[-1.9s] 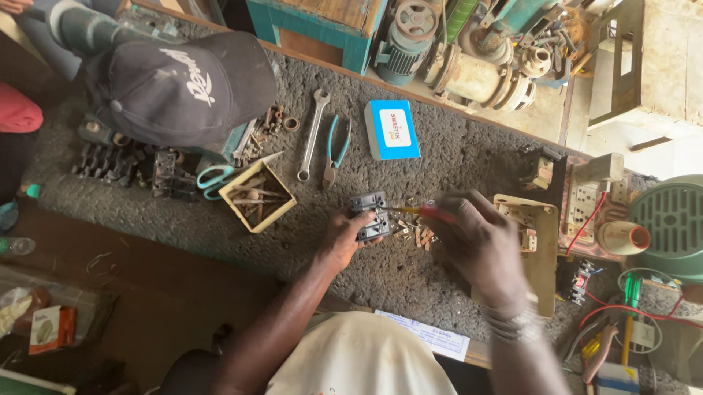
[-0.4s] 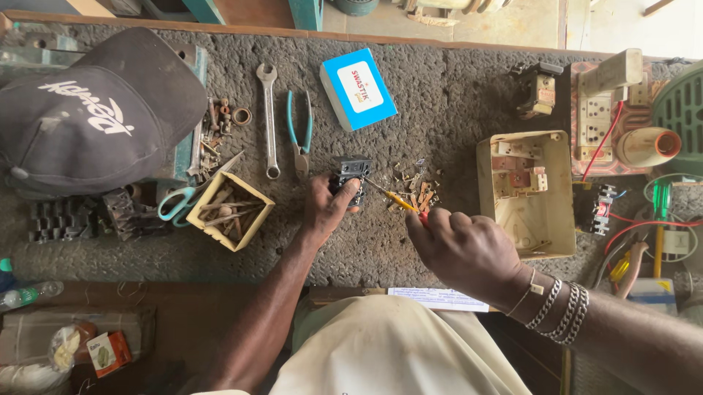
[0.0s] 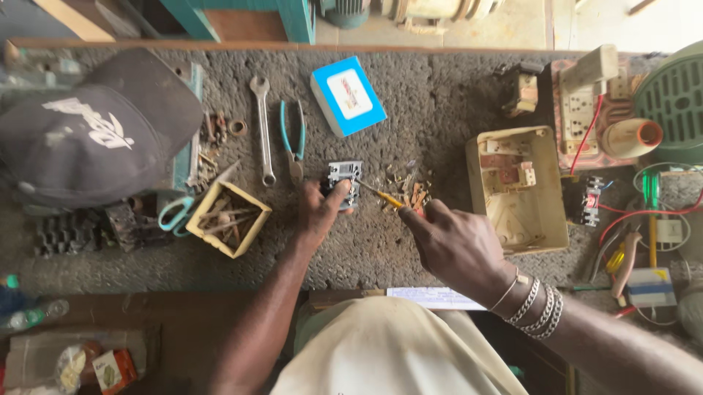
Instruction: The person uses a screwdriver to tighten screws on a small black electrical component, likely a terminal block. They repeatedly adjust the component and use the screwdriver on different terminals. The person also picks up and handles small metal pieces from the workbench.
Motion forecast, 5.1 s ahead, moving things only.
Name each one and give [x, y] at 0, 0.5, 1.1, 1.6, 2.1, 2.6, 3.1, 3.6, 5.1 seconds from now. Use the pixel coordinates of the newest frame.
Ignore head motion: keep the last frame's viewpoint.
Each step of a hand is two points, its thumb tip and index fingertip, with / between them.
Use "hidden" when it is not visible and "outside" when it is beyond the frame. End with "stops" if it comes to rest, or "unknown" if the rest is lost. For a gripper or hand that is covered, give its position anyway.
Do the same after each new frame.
black terminal block: [344, 183] [334, 188] [332, 187] [327, 185] [336, 198] [341, 216] [339, 219] stops
red and yellow screwdriver: [398, 204] [387, 213] [383, 207] [415, 191] [428, 152] stops
small metal contact piece: hidden hidden hidden hidden hidden hidden hidden [381, 195] [350, 217]
left hand: [347, 182]/[349, 176] [338, 188]/[341, 182] [336, 188]/[340, 186] [333, 183]/[338, 178] [341, 210]/[331, 192] [321, 226]/[336, 216] [319, 235]/[338, 223] [329, 249]/[337, 220] [335, 242]/[339, 216]
right hand: [416, 229]/[400, 209] [411, 244]/[398, 216] [402, 233]/[393, 213] [432, 227]/[427, 195] [430, 200]/[427, 162] [418, 187]/[407, 178] [393, 187]/[389, 183] [396, 194]/[384, 183] [361, 229]/[352, 221]

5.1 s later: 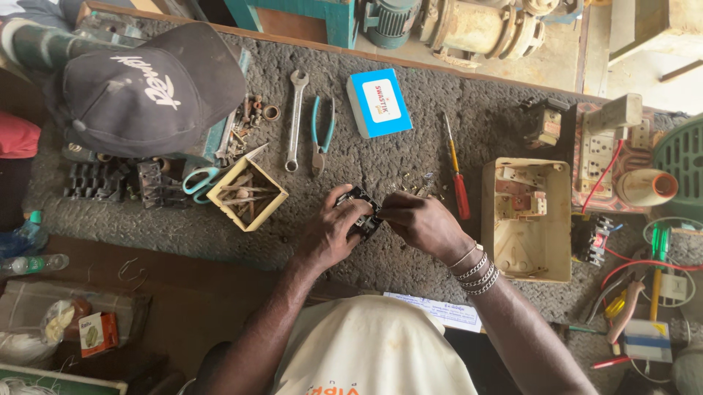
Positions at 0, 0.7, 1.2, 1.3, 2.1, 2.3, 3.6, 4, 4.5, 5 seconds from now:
black terminal block: [361, 214] [362, 214] [362, 215] [362, 215] [363, 214] [364, 213] [355, 197] [362, 211] [367, 213] [372, 212]
small metal screw: hidden hidden hidden hidden hidden hidden hidden [407, 216] [391, 194] [379, 192]
left hand: [357, 235]/[367, 210] [362, 233]/[364, 197] [361, 234]/[364, 197] [361, 234]/[364, 197] [361, 233]/[366, 192] [361, 233]/[367, 192] [356, 183]/[362, 178] [357, 199]/[363, 193] [367, 202]/[373, 196] [370, 198]/[374, 195]
right hand: [387, 224]/[379, 215] [383, 228]/[371, 207] [383, 227]/[369, 207] [382, 227]/[368, 206] [382, 225]/[367, 206] [387, 227]/[376, 208] [414, 220]/[414, 211] [409, 219]/[410, 212] [395, 201]/[392, 191] [386, 195]/[383, 188]

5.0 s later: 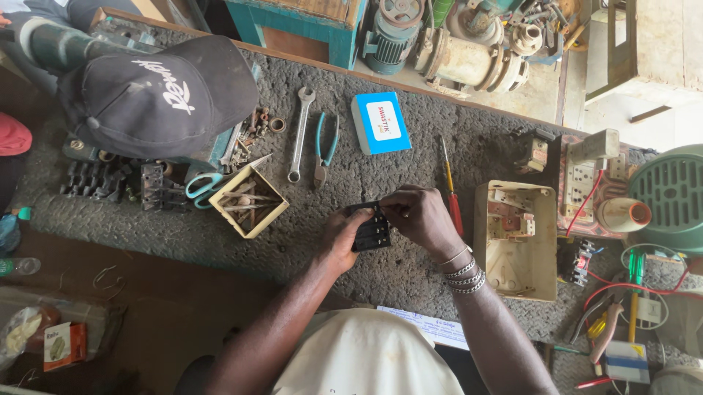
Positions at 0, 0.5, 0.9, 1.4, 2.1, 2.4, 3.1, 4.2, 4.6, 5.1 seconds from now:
red and yellow screwdriver: [450, 185] [450, 185] [450, 185] [456, 182] [457, 171] [417, 198] [413, 198] [399, 199] [401, 200] [405, 200]
right hand: [386, 209]/[384, 202] [387, 208]/[384, 200] [423, 195]/[424, 197] [465, 216]/[469, 209] [462, 174]/[506, 160] [421, 199]/[467, 183] [419, 200]/[451, 184] [406, 214]/[434, 178] [411, 202]/[442, 174] [408, 205]/[448, 187]

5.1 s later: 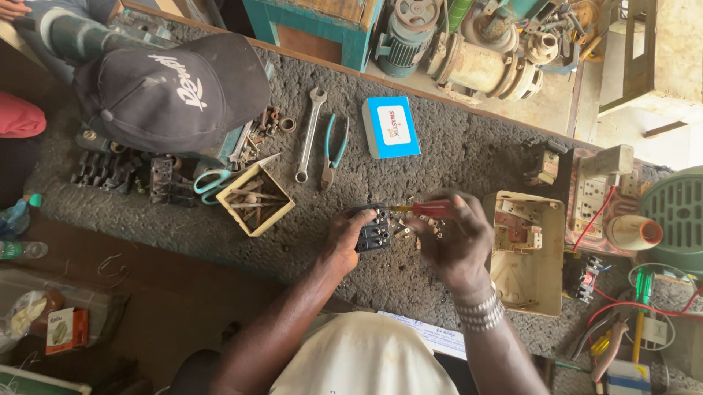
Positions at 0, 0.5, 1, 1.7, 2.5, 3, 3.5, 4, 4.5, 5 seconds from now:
black terminal block: [370, 228] [371, 227] [372, 228] [373, 228] [374, 228] [374, 227] [374, 227] [374, 227] [376, 228] [361, 203]
left hand: [372, 213]/[376, 210] [372, 212]/[376, 208] [372, 213]/[377, 210] [373, 213]/[376, 210] [374, 211]/[376, 211] [375, 210]/[377, 208] [374, 212]/[377, 210] [374, 211]/[376, 209] [376, 214]/[379, 209] [364, 191]/[366, 190]
right hand: [415, 213]/[458, 199] [424, 213]/[459, 185] [421, 221]/[445, 207] [425, 217]/[449, 197] [422, 213]/[458, 192] [423, 205]/[431, 198] [422, 212]/[448, 184] [422, 207]/[469, 190] [419, 225]/[468, 212] [434, 226]/[454, 220]

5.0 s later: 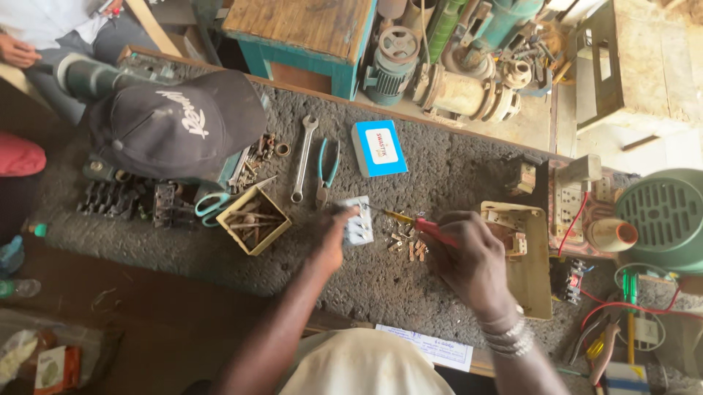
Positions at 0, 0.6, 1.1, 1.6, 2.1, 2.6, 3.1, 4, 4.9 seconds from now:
black terminal block: [356, 221] [346, 206] [352, 206] [351, 206] [354, 202] [348, 200] stops
red and yellow screwdriver: [414, 222] [404, 229] [404, 228] [410, 233] [405, 227] [409, 232] [403, 232] [404, 232] [402, 239]
left hand: [358, 208]/[359, 208] [353, 208]/[355, 194] [359, 209]/[361, 196] [357, 210]/[356, 205] [360, 206]/[364, 193] [354, 192]/[356, 184] [355, 193]/[356, 184] [358, 200]/[361, 190] [353, 197]/[353, 190]
right hand: [424, 234]/[441, 226] [419, 259]/[407, 232] [419, 255]/[409, 236] [421, 261]/[415, 235] [419, 252]/[407, 230] [416, 253]/[413, 234] [412, 261]/[405, 236] [412, 261]/[406, 237] [416, 268]/[406, 242]

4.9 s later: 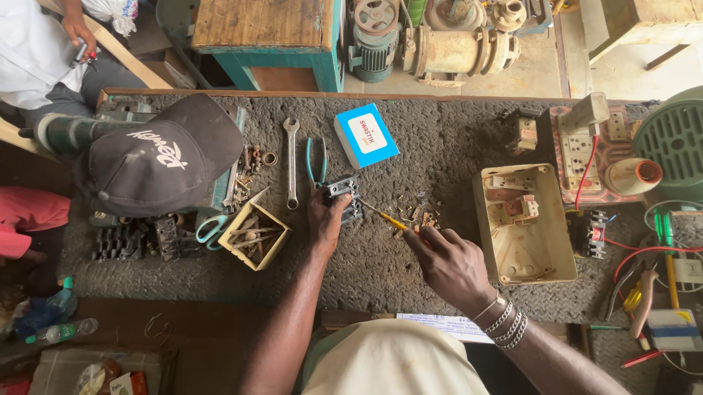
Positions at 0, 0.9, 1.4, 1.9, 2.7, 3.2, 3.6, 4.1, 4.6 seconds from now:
red and yellow screwdriver: [402, 227] [403, 229] [400, 235] [399, 233] [407, 237] stops
left hand: [347, 193]/[347, 185] [353, 196]/[350, 188] [354, 198]/[350, 191] [350, 198]/[349, 189] [357, 194]/[349, 181] [356, 202]/[337, 172] [353, 202]/[340, 190] [351, 204]/[343, 198] [353, 204]/[347, 202]
right hand: [422, 254]/[406, 229] [417, 254]/[404, 235] [412, 259]/[404, 236] [407, 254]/[402, 236] [425, 266]/[411, 241] [426, 268]/[408, 244] stops

